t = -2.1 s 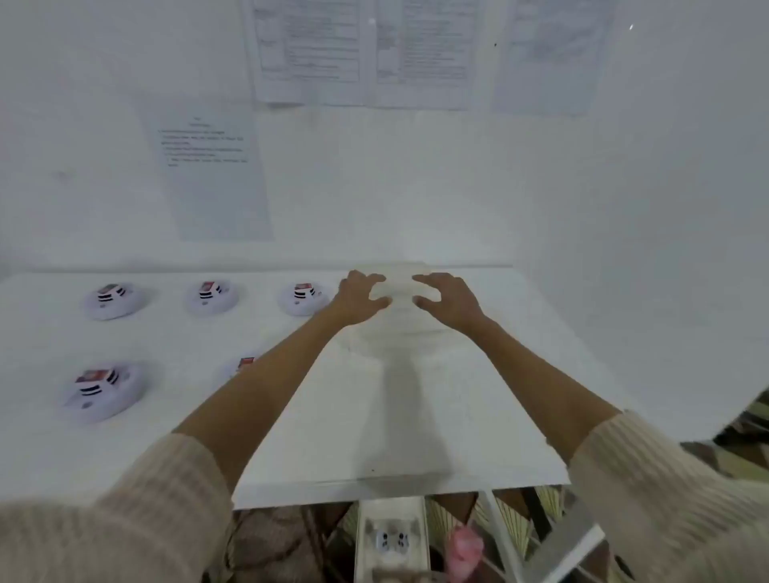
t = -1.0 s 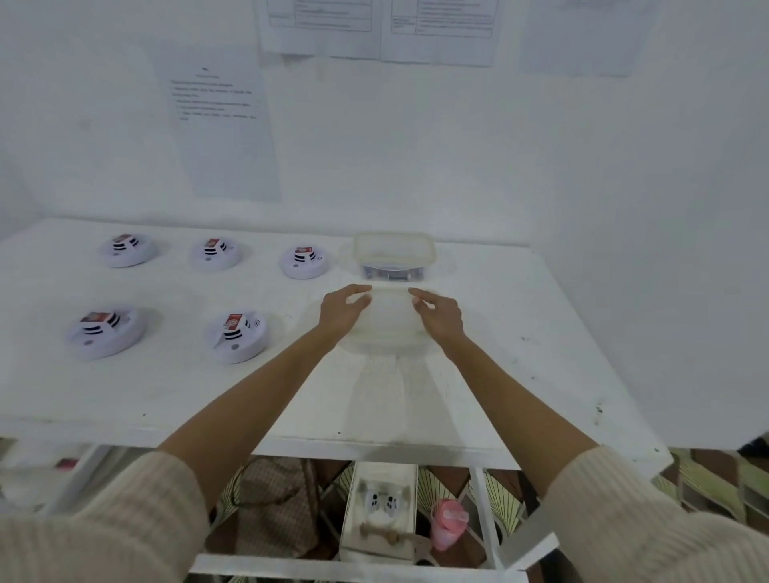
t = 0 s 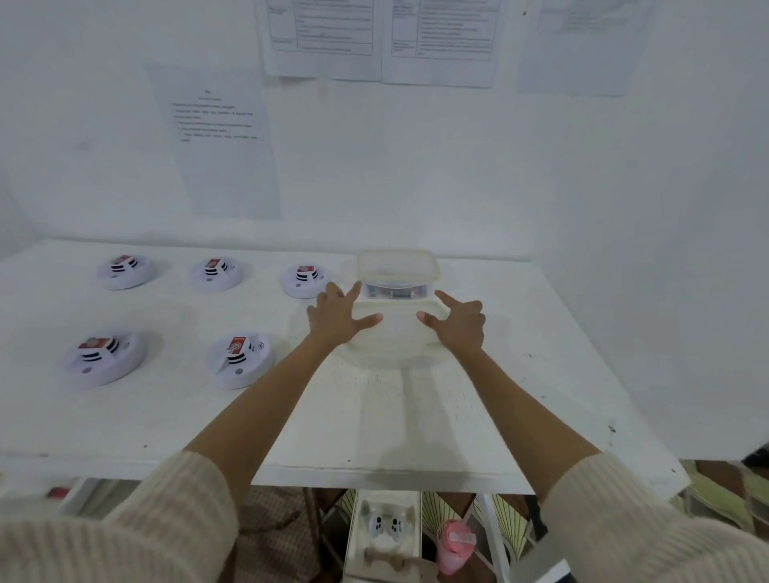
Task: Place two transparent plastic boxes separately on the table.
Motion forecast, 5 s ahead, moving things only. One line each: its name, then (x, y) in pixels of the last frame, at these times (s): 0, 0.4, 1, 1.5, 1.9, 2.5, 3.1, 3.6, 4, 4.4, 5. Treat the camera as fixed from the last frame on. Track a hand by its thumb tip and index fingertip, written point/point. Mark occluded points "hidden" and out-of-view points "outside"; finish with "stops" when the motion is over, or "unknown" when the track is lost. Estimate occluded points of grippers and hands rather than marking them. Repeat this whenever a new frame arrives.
large clear plastic box: (395, 337) (387, 349) (392, 350) (392, 349) (384, 346) (385, 341) (395, 346) (394, 350) (393, 356) (393, 355) (391, 348)
large clear lid with green rim: (395, 325) (387, 337) (392, 338) (392, 337) (383, 333) (385, 327) (397, 334) (394, 338) (394, 342) (393, 344) (392, 321)
left hand: (378, 313)/(355, 280) (379, 322)/(376, 292) (373, 313)/(369, 296) (386, 319)/(386, 302) (377, 318)/(373, 304) (382, 306)/(347, 279) (375, 308)/(356, 286) (380, 313)/(356, 303) (376, 319)/(352, 283) (334, 286)/(358, 292) (338, 287)/(374, 295)
right hand: (420, 309)/(441, 290) (406, 318)/(413, 308) (403, 319)/(403, 303) (399, 329)/(407, 304) (388, 323)/(397, 293) (391, 311)/(416, 283) (400, 329)/(421, 294) (402, 321)/(434, 287) (390, 298)/(405, 272) (368, 314)/(381, 292) (376, 277)/(391, 239)

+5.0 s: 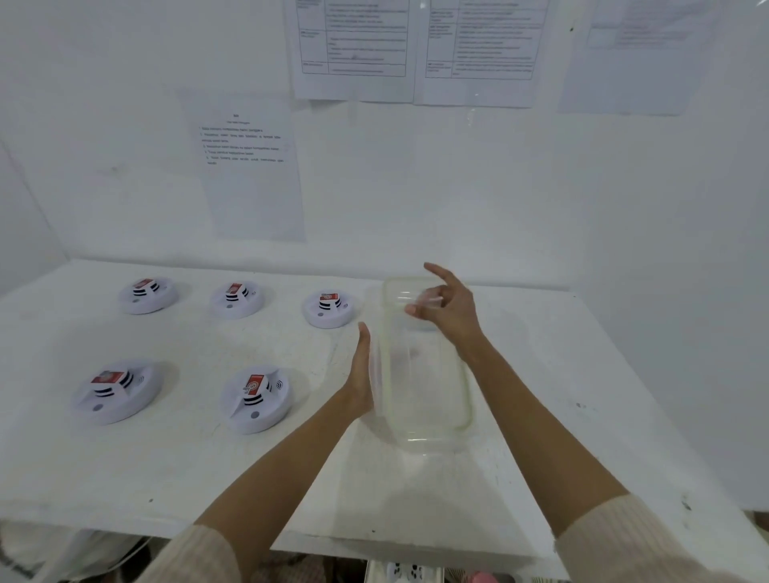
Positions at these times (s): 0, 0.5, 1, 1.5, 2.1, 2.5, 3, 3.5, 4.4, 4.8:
large clear plastic box: (421, 391) (435, 367) (355, 304) (437, 376) (447, 379) (430, 385) stops
large clear lid with green rim: (424, 364) (552, 345) (457, 394) (438, 404) (438, 404) (438, 404) (438, 404) (438, 404) hidden hidden
left hand: (364, 322)/(402, 330) (391, 356)/(391, 352) (312, 300)/(313, 285) (435, 335)/(461, 318) (410, 350)/(395, 333) (399, 350)/(396, 329) (402, 345)/(392, 328) (398, 278)/(393, 264) (407, 277)/(397, 265) (410, 278)/(422, 269)
right hand: (406, 313)/(422, 270) (547, 281)/(569, 234) (393, 396)/(407, 342) (488, 325)/(497, 307) (493, 366)/(482, 335) (448, 371)/(465, 339) (448, 358)/(461, 334) (446, 281)/(452, 264) (433, 291)/(446, 266) (430, 292)/(440, 275)

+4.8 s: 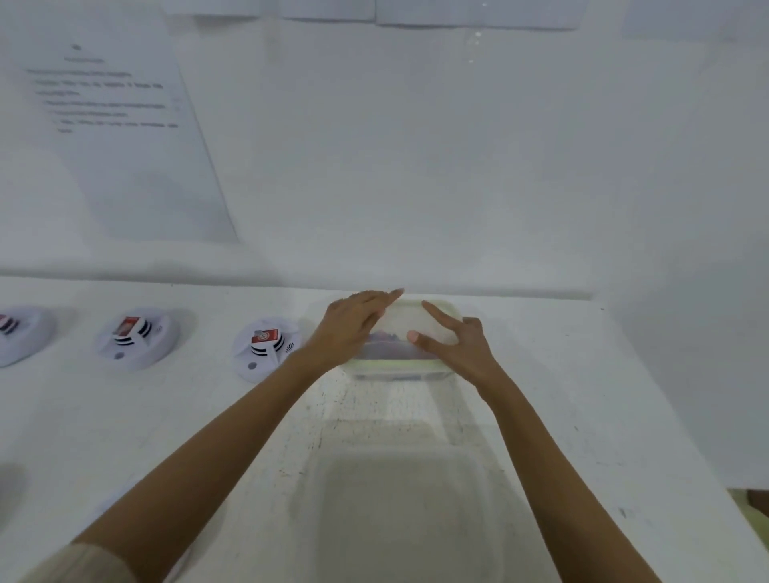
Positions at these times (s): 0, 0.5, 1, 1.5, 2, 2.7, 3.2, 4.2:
small clear box of batteries: (400, 347) (396, 348) (399, 346) (397, 343) (392, 342) (356, 295) (407, 347) (410, 349)
small clear lid with green rim: (400, 333) (397, 334) (400, 334) (398, 329) (463, 274) (445, 361) (411, 368) (411, 368)
left hand: (380, 308)/(399, 289) (392, 309)/(376, 277) (398, 312)/(392, 280) (394, 300)/(370, 271) (379, 282)/(356, 258) (324, 269)/(328, 232) (407, 299)/(441, 289) (370, 304)/(372, 298)
right hand: (411, 331)/(425, 298) (399, 302)/(413, 278) (395, 324)/(436, 279) (395, 309)/(442, 263) (486, 258)/(551, 213) (404, 381)/(391, 349) (463, 306)/(451, 295) (453, 318)/(452, 295)

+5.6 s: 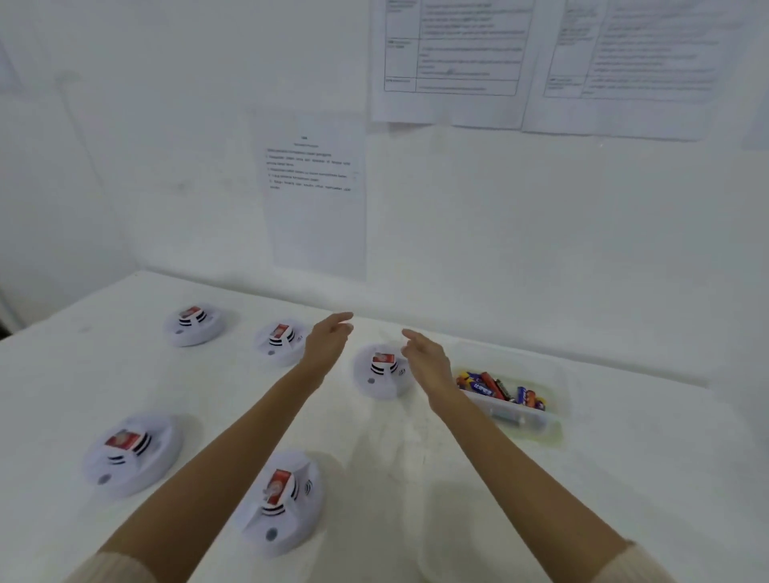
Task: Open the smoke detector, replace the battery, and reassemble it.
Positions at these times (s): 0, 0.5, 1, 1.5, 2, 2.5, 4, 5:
round white smoke detector: (383, 369) (383, 370) (367, 335) (366, 327) (363, 324) (361, 322) (358, 329) (357, 335)
left hand: (349, 328)/(355, 316) (368, 351)/(377, 340) (377, 360)/(378, 313) (360, 360)/(369, 299) (349, 360)/(363, 291) (346, 357)/(368, 289) (348, 365)/(366, 303) (349, 372)/(371, 306)
right hand: (407, 348)/(402, 330) (382, 395)/(408, 356) (371, 342)/(400, 304) (362, 340)/(382, 323) (358, 340)/(387, 313) (360, 338)/(382, 313) (362, 353)/(370, 310) (364, 364)/(361, 315)

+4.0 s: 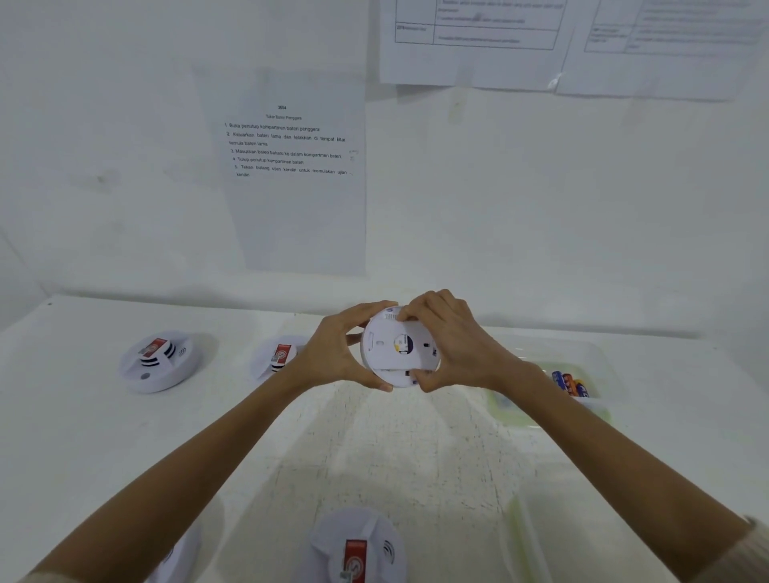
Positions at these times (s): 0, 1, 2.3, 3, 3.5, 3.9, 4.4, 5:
round white smoke detector: (400, 346) (400, 354) (401, 337) (585, 439) (605, 462) (603, 454) (597, 432) (596, 424)
white detector mounting plate: (402, 345) (407, 354) (448, 407) stops
dark blue and red battery: hidden hidden (413, 337) (610, 451) (632, 474) (629, 466) (612, 447) (626, 434)
red battery: hidden hidden (424, 336) (616, 449) (635, 471) (630, 463) (622, 450) (628, 430)
left hand: (391, 390)/(395, 310) (394, 398)/(403, 313) (393, 383)/(396, 305) (556, 496)/(583, 382) (585, 524)/(618, 406) (586, 507)/(615, 397) (573, 482)/(607, 381) (569, 475)/(601, 373)
right hand: (410, 374)/(400, 318) (409, 385)/(392, 326) (415, 368)/(422, 301) (598, 490)/(612, 422) (609, 480)/(617, 435) (595, 477)/(603, 411) (600, 471)/(594, 430) (612, 454)/(581, 418)

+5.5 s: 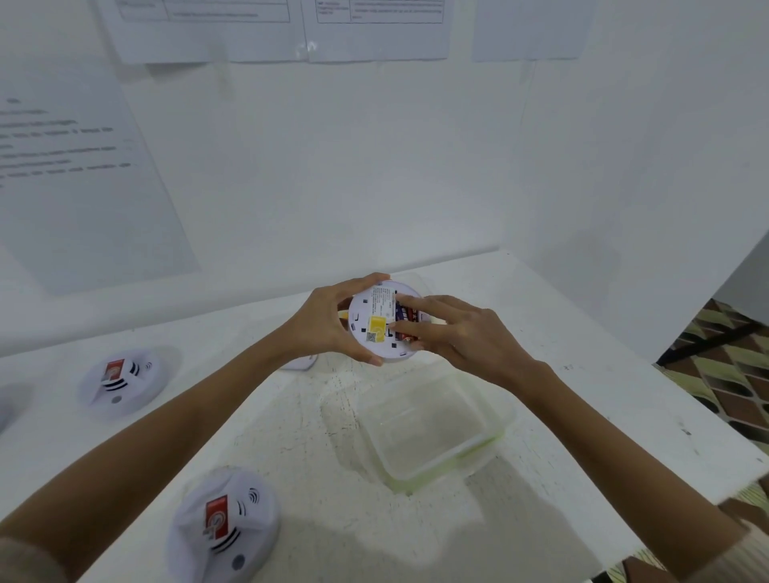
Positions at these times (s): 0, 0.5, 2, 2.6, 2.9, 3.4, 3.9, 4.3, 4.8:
round white smoke detector: (387, 320) (377, 325) (405, 341) (397, 335) (389, 334) (366, 297) (321, 280) (318, 283) (316, 275)
dark blue and red battery: (401, 319) (446, 356) (429, 447) stops
red battery: (412, 317) (399, 325) (424, 346) (432, 335) (443, 406) (413, 427) stops
blue and yellow battery: hidden hidden hidden hidden hidden hidden hidden (357, 322) (363, 288)
left hand: (382, 364)/(387, 281) (367, 373)/(378, 283) (401, 384)/(408, 299) (386, 383)/(393, 297) (378, 381)/(388, 297) (358, 345)/(359, 262) (320, 317)/(314, 249) (316, 321)/(310, 254) (314, 312)/(308, 245)
right hand: (411, 334)/(391, 326) (456, 335)/(440, 348) (415, 319)/(423, 317) (428, 333)/(435, 316) (438, 404)/(423, 393) (406, 324)/(396, 321) (366, 288)/(360, 283) (360, 317)/(353, 314) (360, 284)/(352, 274)

